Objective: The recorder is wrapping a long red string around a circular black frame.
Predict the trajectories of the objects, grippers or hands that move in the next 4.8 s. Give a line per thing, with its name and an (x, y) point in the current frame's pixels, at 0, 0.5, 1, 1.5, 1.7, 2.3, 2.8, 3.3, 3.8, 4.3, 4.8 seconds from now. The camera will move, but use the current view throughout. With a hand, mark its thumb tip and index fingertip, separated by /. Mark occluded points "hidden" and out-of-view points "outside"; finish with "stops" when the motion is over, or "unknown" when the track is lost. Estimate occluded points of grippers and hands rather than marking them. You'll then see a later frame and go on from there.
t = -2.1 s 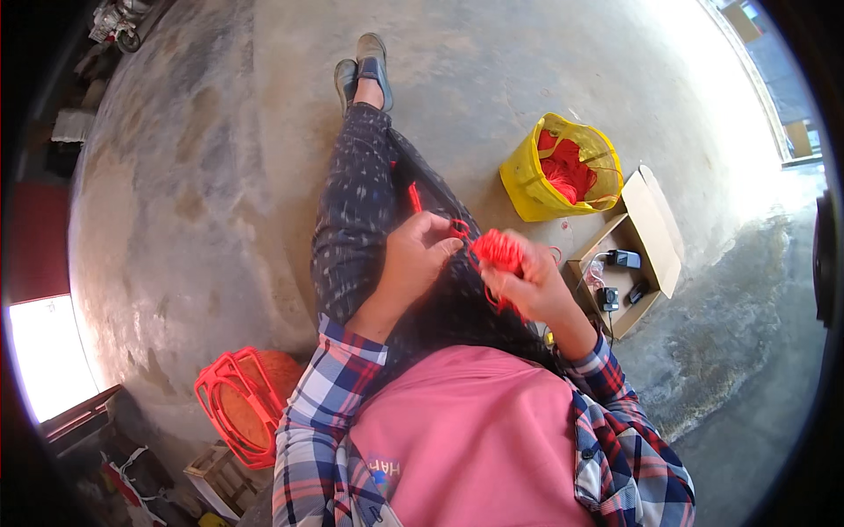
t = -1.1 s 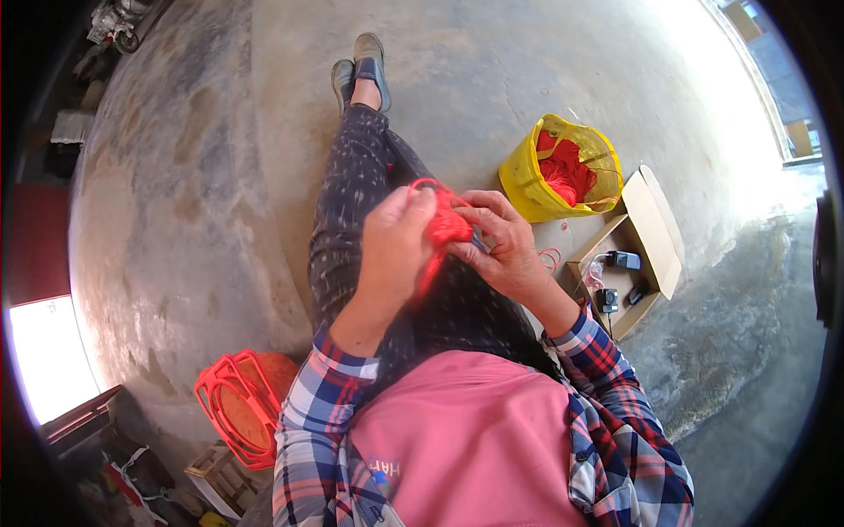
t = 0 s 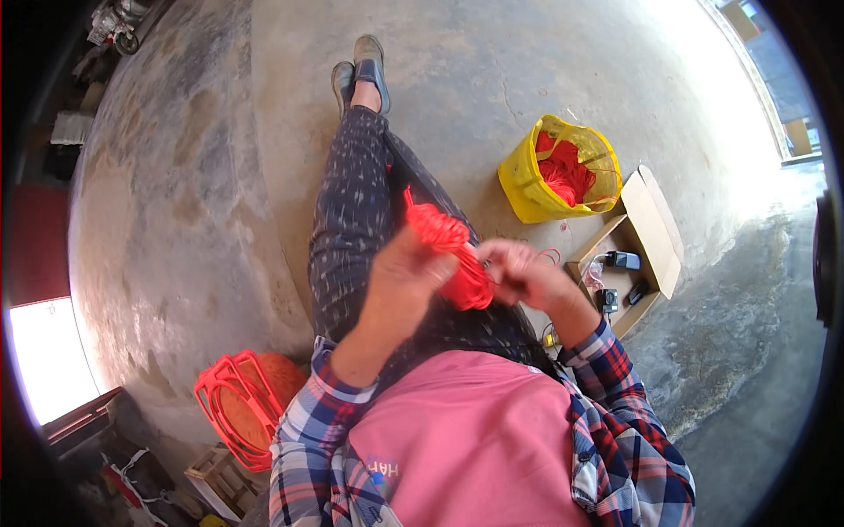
red string bundle: (448, 253) (476, 210) (545, 480) (502, 237) (451, 218) (627, 206) (507, 270) (442, 215) (566, 327) (572, 335) (432, 234)
left hand: (454, 258)/(458, 231) (434, 227)/(427, 214) (455, 239)/(445, 230) (411, 195)/(423, 199) (417, 200)/(426, 213) (420, 194)/(432, 220) (503, 295)/(494, 267) (421, 223)/(421, 209) (455, 239)/(442, 231) (430, 209)/(431, 207) (403, 199)/(403, 217)
right hand: (502, 254)/(477, 273) (476, 222)/(481, 204) (580, 494)/(544, 477) (508, 249)/(503, 232) (460, 227)/(452, 212) (607, 203)/(597, 184) (509, 275)/(482, 264) (452, 228)/(448, 201) (588, 325)/(547, 284) (575, 344)/(584, 310) (442, 232)/(440, 206)

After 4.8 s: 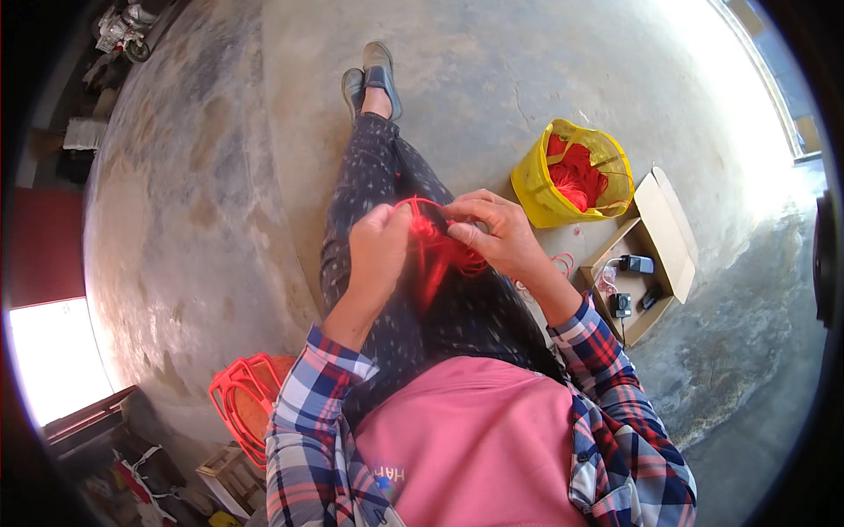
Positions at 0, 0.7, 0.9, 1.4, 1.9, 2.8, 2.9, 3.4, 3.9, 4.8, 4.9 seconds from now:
red string bundle: (439, 242) (616, 269) (628, 240) (399, 229) (542, 198) (488, 271) (504, 264) (461, 222) (521, 188) (467, 247) (440, 221)
black frame partly wrapped in red string: (427, 198) (430, 200) (425, 201) (425, 201) (429, 203) (438, 175) stops
left hand: (410, 208)/(411, 225) (421, 204)/(439, 232) (455, 236)/(445, 233) (398, 228)/(409, 208) (460, 248)/(463, 247) (461, 246)/(454, 226) (465, 237)/(454, 212) (438, 205)/(438, 212) (437, 175)/(440, 191) (468, 243)/(473, 221) (427, 214)/(439, 191)
right hand: (449, 241)/(446, 214) (627, 243)/(612, 227) (640, 232)/(619, 219) (491, 209)/(472, 202) (582, 204)/(581, 198) (482, 279)/(480, 270) (489, 276)/(486, 261) (468, 227)/(458, 205) (537, 185)/(527, 173) (503, 248)/(479, 260) (511, 213)/(489, 217)

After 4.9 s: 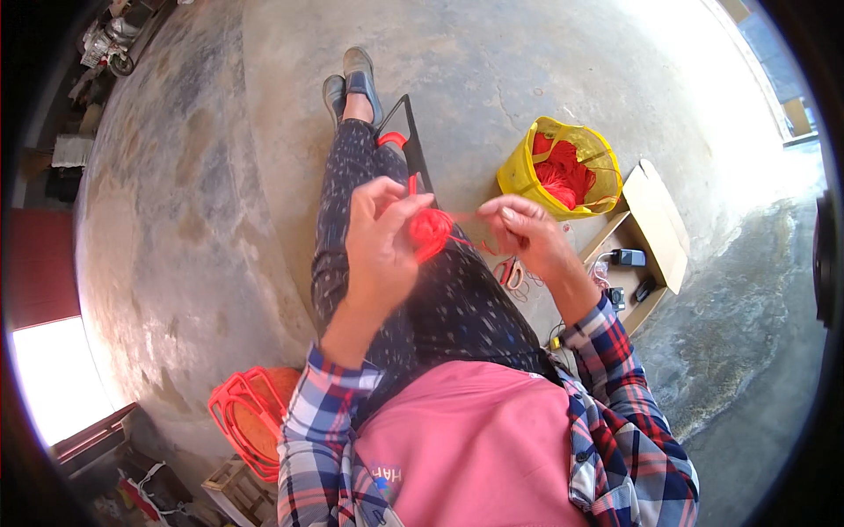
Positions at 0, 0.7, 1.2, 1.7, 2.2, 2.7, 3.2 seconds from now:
red string bundle: (426, 229) (552, 339) (525, 295) (441, 226) (576, 206) (552, 244) (383, 217)
left hand: (413, 223)/(423, 199) (447, 242)/(436, 235) (424, 212)/(427, 204) (419, 199)/(412, 209) (422, 197)/(428, 207) (472, 249)/(456, 226) (410, 218)/(418, 201)
right hand: (497, 217)/(476, 221) (590, 315)/(555, 290) (529, 303)/(526, 269) (440, 228)/(439, 209) (588, 181)/(565, 178) (570, 225)/(553, 224) (454, 217)/(448, 202)

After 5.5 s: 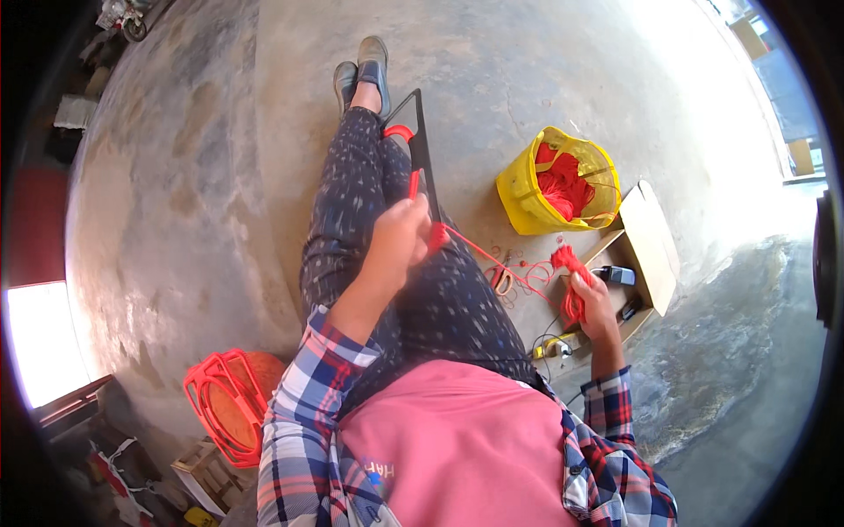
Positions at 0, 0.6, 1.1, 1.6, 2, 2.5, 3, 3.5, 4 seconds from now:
red string bundle: (572, 281) (403, 211) (447, 214) (588, 363) (627, 436) (444, 229) (607, 213) (496, 267) (432, 208)
left hand: (420, 195)/(425, 223) (396, 205)/(410, 182) (418, 216)/(419, 204) (446, 242)/(438, 237) (443, 213)/(432, 194) (404, 187)/(400, 198) (418, 183)/(428, 210) (496, 283)/(493, 251) (408, 206)/(414, 194)
right hand: (574, 274)/(562, 271) (475, 210)/(463, 194) (448, 231)/(450, 205) (637, 344)/(602, 317) (662, 420)/(630, 408) (446, 223)/(440, 202) (620, 190)/(597, 176) (511, 257)/(487, 253) (442, 219)/(440, 196)

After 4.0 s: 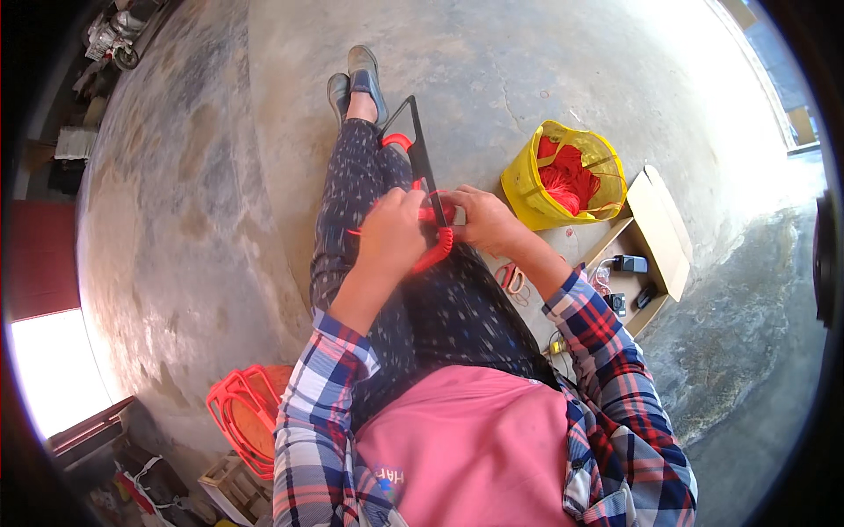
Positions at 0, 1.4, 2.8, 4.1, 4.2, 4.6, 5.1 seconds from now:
red string bundle: (435, 213) (434, 240) (416, 222) (508, 275) (494, 310) (525, 271) (444, 255)
black frame partly wrapped in red string: (423, 182) (423, 182) (423, 182) (434, 206) (435, 205) (427, 205) (427, 205)
left hand: (411, 214)/(416, 201) (417, 212)/(410, 227) (414, 230)/(417, 208) (443, 259)/(425, 207) (443, 259)/(426, 208) (439, 239)/(431, 229) (419, 227)/(419, 244)
right hand: (446, 224)/(442, 201) (449, 238)/(443, 223) (495, 219)/(467, 223) (489, 288)/(485, 256) (487, 312)/(482, 283) (534, 288)/(524, 269) (460, 261)/(457, 233)

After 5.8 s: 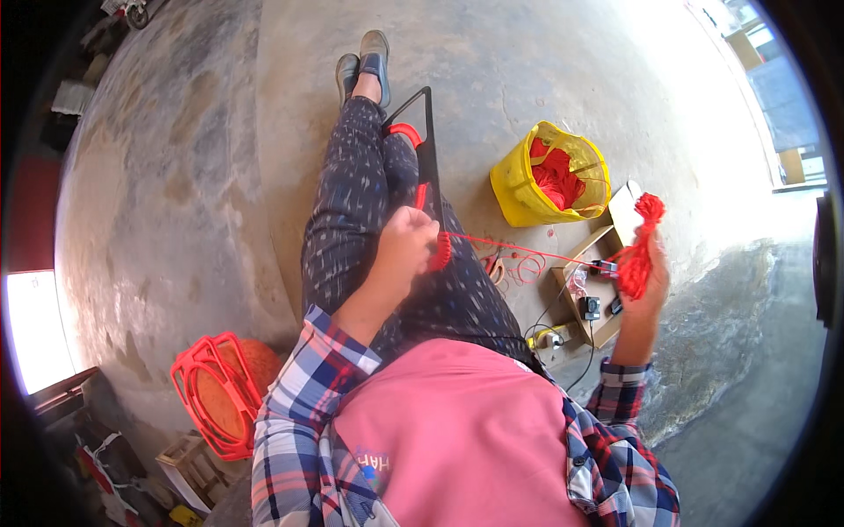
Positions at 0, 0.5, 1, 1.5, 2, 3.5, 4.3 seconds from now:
red string bundle: (640, 246) (417, 214) (504, 200) (664, 364) (451, 226) (416, 225) (486, 203)
left hand: (437, 227)/(433, 229) (411, 214)/(424, 195) (431, 225)/(422, 191) (442, 233)/(443, 187) (425, 215)/(428, 224) (409, 216)/(426, 198) (434, 217)/(425, 193)
right hand: (653, 236)/(639, 228) (496, 214)/(475, 220) (516, 213)/(521, 195) (689, 362)/(668, 324) (453, 237)/(445, 219) (473, 217)/(465, 206) (512, 211)/(503, 199)

